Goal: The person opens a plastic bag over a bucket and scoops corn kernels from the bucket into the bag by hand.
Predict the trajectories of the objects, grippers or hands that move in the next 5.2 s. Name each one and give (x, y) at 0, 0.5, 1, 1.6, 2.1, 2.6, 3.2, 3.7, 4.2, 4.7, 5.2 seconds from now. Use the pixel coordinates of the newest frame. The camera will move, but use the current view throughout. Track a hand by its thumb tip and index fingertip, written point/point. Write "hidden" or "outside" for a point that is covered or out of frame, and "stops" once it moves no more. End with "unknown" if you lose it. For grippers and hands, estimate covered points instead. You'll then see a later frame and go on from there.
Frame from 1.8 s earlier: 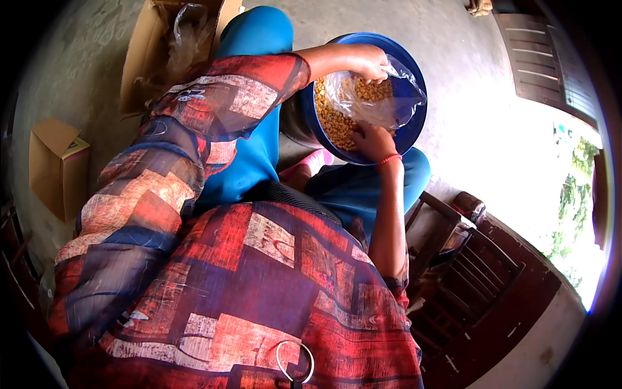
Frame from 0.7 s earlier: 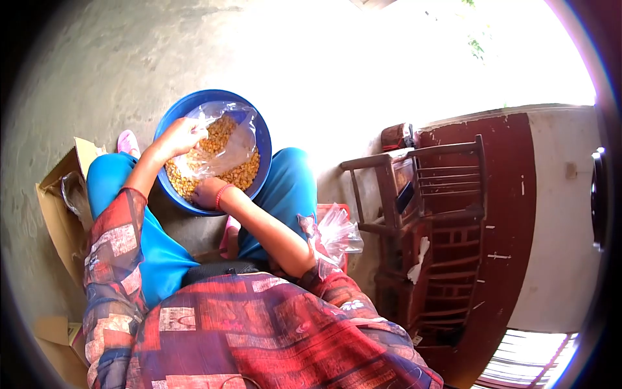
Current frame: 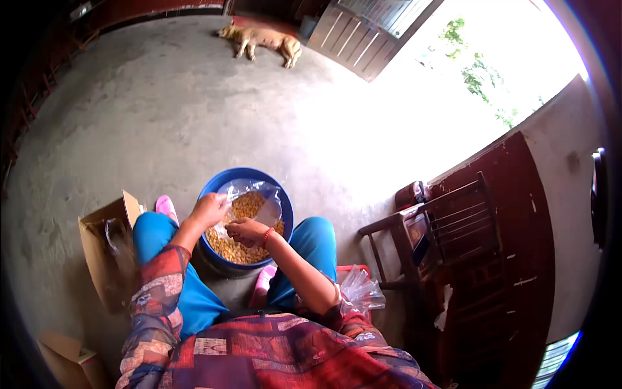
clear plastic bag: (250, 205) (250, 210) (254, 221) (250, 214) (245, 203) (247, 209) (246, 207) (248, 205) (247, 204) (243, 206) (232, 207)
left hand: (230, 204)/(223, 204) (232, 213)/(226, 212) (237, 221)/(230, 223) (233, 212)/(231, 216) (223, 185)/(229, 186) (232, 184)/(241, 188) (234, 187)/(240, 195) (235, 196)/(238, 200) (238, 205)/(239, 207) (231, 198)/(232, 201) (218, 174)/(224, 179)
right hand: (226, 228)/(230, 237) (245, 240)/(243, 233) (247, 248)/(249, 232) (253, 242)/(255, 229) (275, 211)/(269, 198) (247, 256)/(245, 254) (237, 254)/(243, 252) (245, 241)/(245, 247) (250, 211)/(250, 222) (263, 194)/(258, 190) (264, 193)/(256, 191)

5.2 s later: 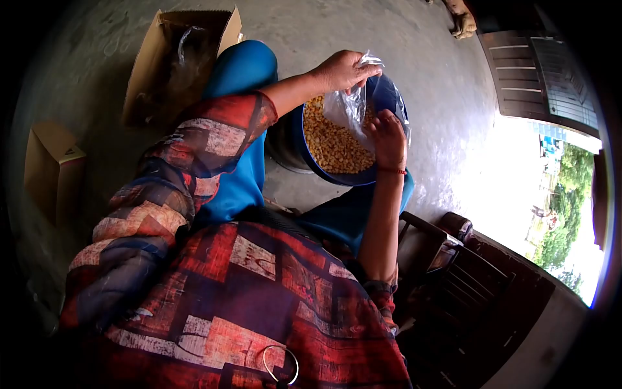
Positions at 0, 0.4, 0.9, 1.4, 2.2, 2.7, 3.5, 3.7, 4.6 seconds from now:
clear plastic bag: (362, 107) (364, 111) (365, 114) (362, 112) (366, 119) stops
left hand: (378, 66)/(375, 75) (378, 82)/(368, 100) (375, 91)/(364, 106) (372, 95)/(360, 108) (367, 103)/(355, 112) (366, 107)/(355, 115) (362, 106)/(351, 112) (360, 108)/(350, 114) (352, 107)/(341, 108)
right hand: (393, 120)/(386, 111) (323, 148)/(328, 144) (321, 145)/(322, 150) (373, 118)/(365, 120) (321, 153)/(321, 144) (311, 147)/(313, 147) (362, 121)/(358, 131) (383, 115)/(375, 112) (310, 144)/(309, 132)

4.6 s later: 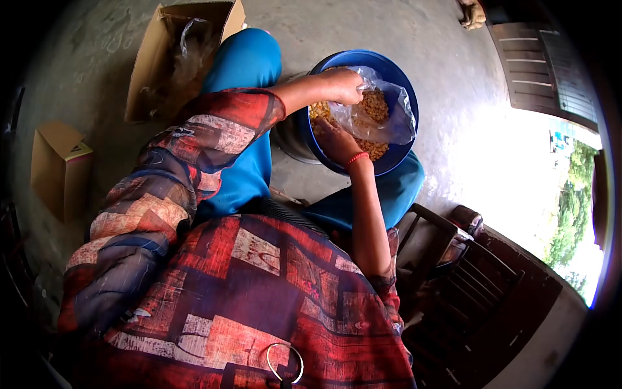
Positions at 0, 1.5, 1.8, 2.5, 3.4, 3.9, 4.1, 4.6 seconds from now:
left hand: (360, 96)/(349, 97) (360, 104)/(352, 102) (362, 102)/(354, 99) (360, 102)/(349, 101) (355, 104)/(348, 99) (362, 89)/(352, 87) (365, 87)/(355, 86) (367, 78)/(360, 76)
right hand: (318, 133)/(317, 122) (402, 108)/(395, 99) (382, 115)/(369, 113) (325, 144)/(328, 146) (333, 130)/(331, 142) (394, 101)/(390, 92) (393, 98)/(392, 89) (318, 114)/(311, 97)

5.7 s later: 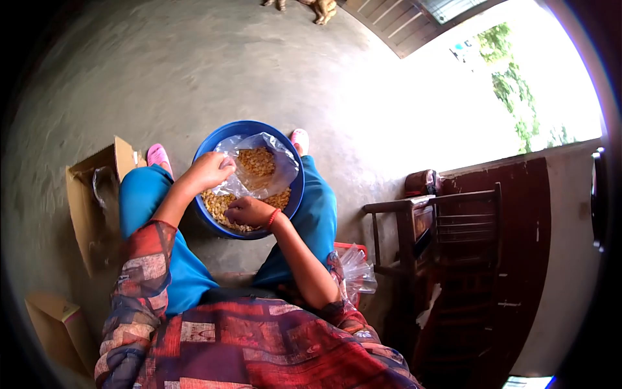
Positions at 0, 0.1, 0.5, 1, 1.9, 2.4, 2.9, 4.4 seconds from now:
clear plastic bag: (257, 165) (254, 165) (248, 166) (244, 169) (241, 163) (241, 165) (244, 169) (250, 170)
left hand: (234, 168)/(230, 169) (232, 170)/(226, 171) (235, 170)/(228, 169) (233, 166)/(226, 167) (220, 140)/(227, 140) (220, 154)/(217, 150) (235, 152)/(229, 153) (231, 155)/(232, 156)
right hand: (228, 213)/(231, 217) (228, 210)/(229, 215) (254, 170)/(251, 178) (255, 161)/(250, 155) (230, 222)/(237, 220) (236, 205)/(240, 213) (238, 167)/(237, 178) (236, 220)/(235, 218)

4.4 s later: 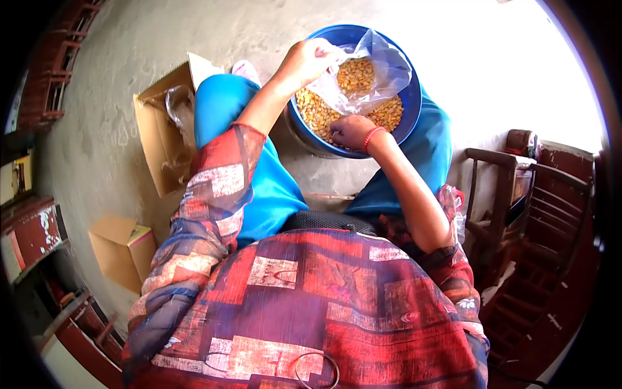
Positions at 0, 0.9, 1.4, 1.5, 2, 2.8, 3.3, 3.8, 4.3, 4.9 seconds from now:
clear plastic bag: (360, 76) (358, 71) (359, 81) (355, 81) (353, 66) (352, 59) (355, 60) stops
left hand: (336, 56)/(337, 59) (320, 57)/(315, 59) (324, 59)/(319, 65) (326, 60)/(320, 63) (311, 21)/(318, 25) (321, 29)/(309, 16) (316, 57)/(313, 29) (330, 64)/(327, 29) (317, 55)/(319, 29) (324, 66)/(320, 61)
right hand: (337, 135)/(335, 134) (343, 85)/(341, 94) (361, 76)/(372, 62) (376, 81)/(384, 66) (396, 65)/(403, 31) (399, 53)/(398, 42) (412, 51)/(405, 43) (419, 65)/(411, 57) (406, 64)/(400, 55) (401, 67)/(400, 55)

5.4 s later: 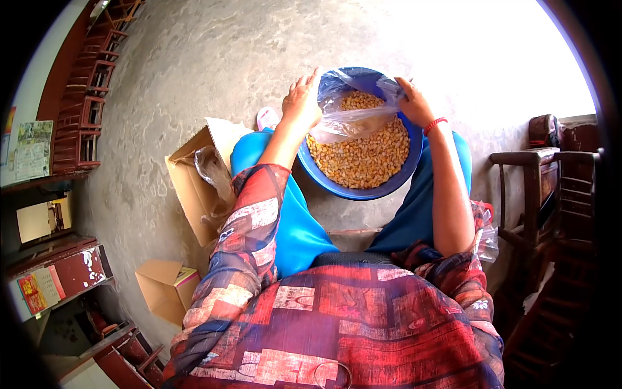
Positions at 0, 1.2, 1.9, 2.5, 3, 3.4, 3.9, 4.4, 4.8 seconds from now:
left hand: (309, 104)/(318, 68) (364, 131)/(372, 117) (324, 95)/(325, 76) (319, 107)/(320, 89) (310, 111)/(322, 92) (322, 106)/(320, 90) (316, 105)/(317, 95) stops
right hand: (400, 98)/(393, 81) (355, 173)/(358, 172) (341, 143)/(337, 152) (361, 92)/(352, 88) (349, 157)/(338, 151) (354, 157)/(348, 156) (343, 178)/(344, 174) (350, 174)/(353, 175) (354, 171)/(356, 169)

